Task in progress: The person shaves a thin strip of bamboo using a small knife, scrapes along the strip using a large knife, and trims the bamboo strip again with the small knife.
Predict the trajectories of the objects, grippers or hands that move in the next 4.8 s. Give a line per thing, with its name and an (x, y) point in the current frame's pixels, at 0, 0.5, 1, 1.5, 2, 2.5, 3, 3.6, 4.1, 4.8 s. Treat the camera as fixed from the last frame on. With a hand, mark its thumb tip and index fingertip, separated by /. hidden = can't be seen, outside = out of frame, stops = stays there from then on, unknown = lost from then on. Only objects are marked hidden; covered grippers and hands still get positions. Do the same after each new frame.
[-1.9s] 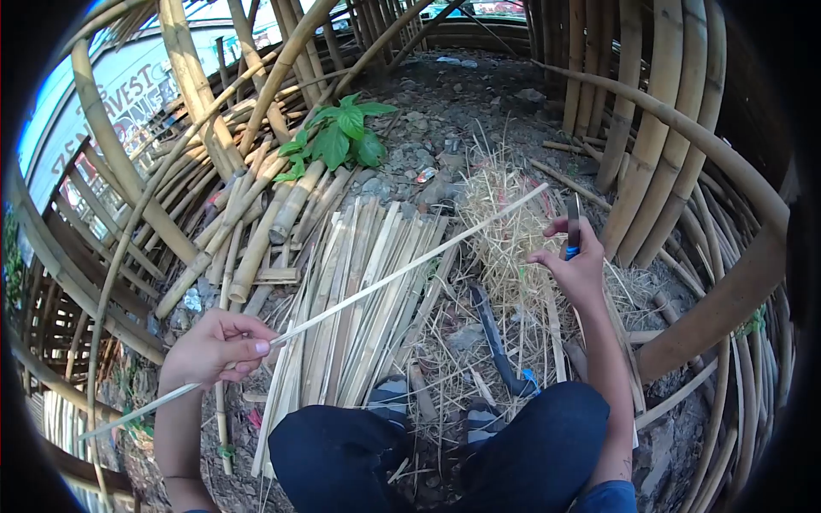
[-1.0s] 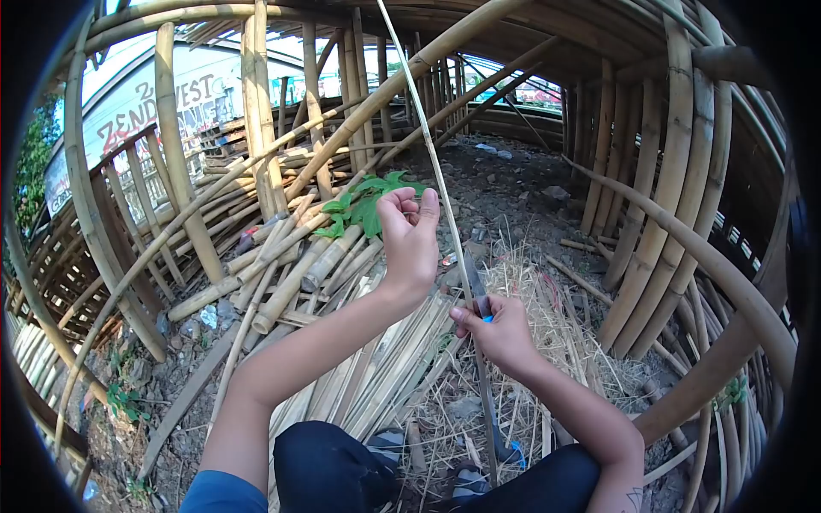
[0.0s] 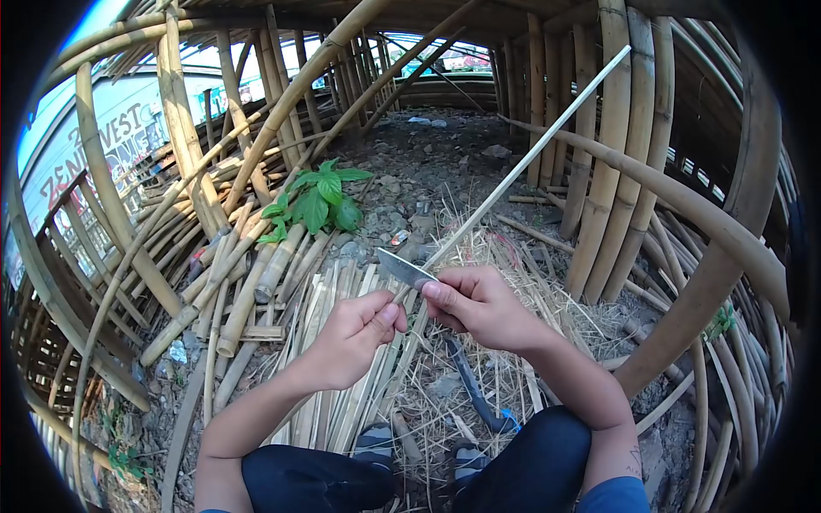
thin bamboo strip: (472, 221) (444, 247) (429, 270) (444, 253) (446, 288) (439, 305) (421, 273) (440, 281) (422, 292) (408, 297)
small knife with blue handle: (421, 278) (411, 291) (413, 299) (426, 286) (526, 242) (577, 244) (413, 331) (390, 337) (401, 327) (444, 307)
left hand: (397, 307)/(401, 329) (378, 320)/(381, 344) (369, 328)/(370, 352) (360, 339)/(363, 364) (344, 371)/(339, 391) (324, 383)/(320, 405) (358, 346)/(367, 363) (377, 343)/(375, 366) (367, 340)/(364, 366) (362, 346)/(363, 371)
right hand: (425, 287)/(432, 317) (415, 293)/(425, 320) (431, 283)/(436, 308) (439, 278)/(444, 308) (535, 238)/(534, 264) (580, 236)/(574, 254) (421, 328)/(428, 349) (397, 339)/(407, 361) (408, 327)/(416, 347) (428, 315)/(434, 326)

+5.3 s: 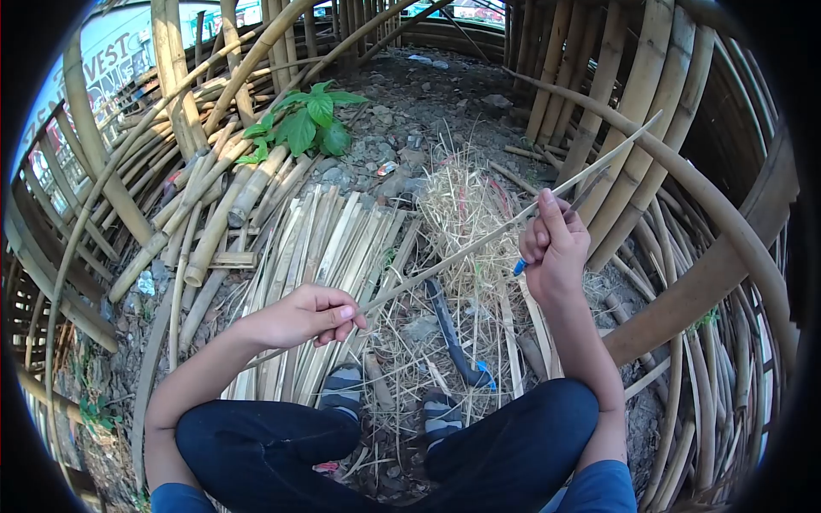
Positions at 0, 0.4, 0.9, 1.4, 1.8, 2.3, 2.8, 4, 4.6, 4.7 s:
thin bamboo strip: (443, 264) (445, 261) (467, 196) (473, 196) (482, 195) (483, 192) (466, 198) (463, 204) (481, 204) (476, 209)
small knife with blue handle: (562, 218) (587, 217) (391, 283) (394, 280) (399, 285) (395, 282) (502, 200) (499, 211) (400, 279) (402, 277)
left hand: (353, 311)/(363, 325) (331, 311)/(338, 320) (367, 283)/(373, 275) (383, 293)/(393, 284) (388, 295)/(393, 287) (384, 292)/(389, 283) (361, 297)/(366, 296) (347, 297)/(358, 304) (375, 294)/(381, 295) (373, 295)/(379, 294)
right hand: (548, 196)/(540, 206) (588, 189)/(572, 192) (397, 283)/(400, 306) (396, 280)/(400, 310) (400, 286)/(403, 313) (402, 281)/(409, 300) (498, 206)/(487, 243) (499, 212)/(489, 247) (405, 275)/(411, 304) (407, 275)/(414, 304)

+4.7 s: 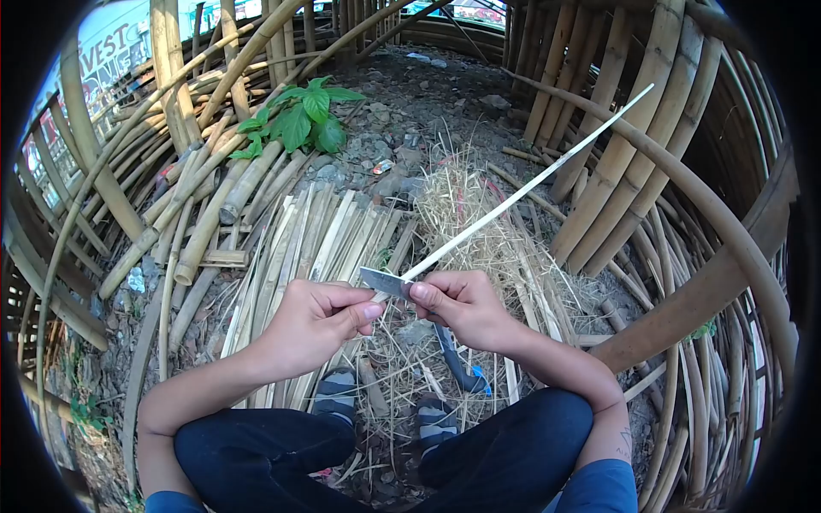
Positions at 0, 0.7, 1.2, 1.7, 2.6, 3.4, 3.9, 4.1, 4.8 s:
thin bamboo strip: (488, 218) (464, 219) (473, 216) (469, 221) (470, 223) (440, 190) (471, 198) (473, 207) (466, 214)
small knife with blue handle: (405, 289) (438, 257) (434, 263) (402, 292) (492, 231) (469, 254) (384, 281) (384, 288) (405, 287)
left hand: (376, 308)/(382, 307) (347, 310)/(356, 312) (350, 307)/(359, 317) (358, 306)/(364, 317) (337, 313)/(341, 327) (332, 297)/(332, 296) (379, 293)/(380, 280) (379, 299)/(380, 285) (370, 294)/(371, 288)
right hand: (412, 287)/(418, 316) (445, 252)/(444, 288) (438, 260)/(439, 297) (410, 287)/(419, 317) (499, 230)/(494, 265) (475, 254)/(466, 283) (389, 280)/(393, 311) (390, 288)/(400, 322) (415, 279)/(419, 307)

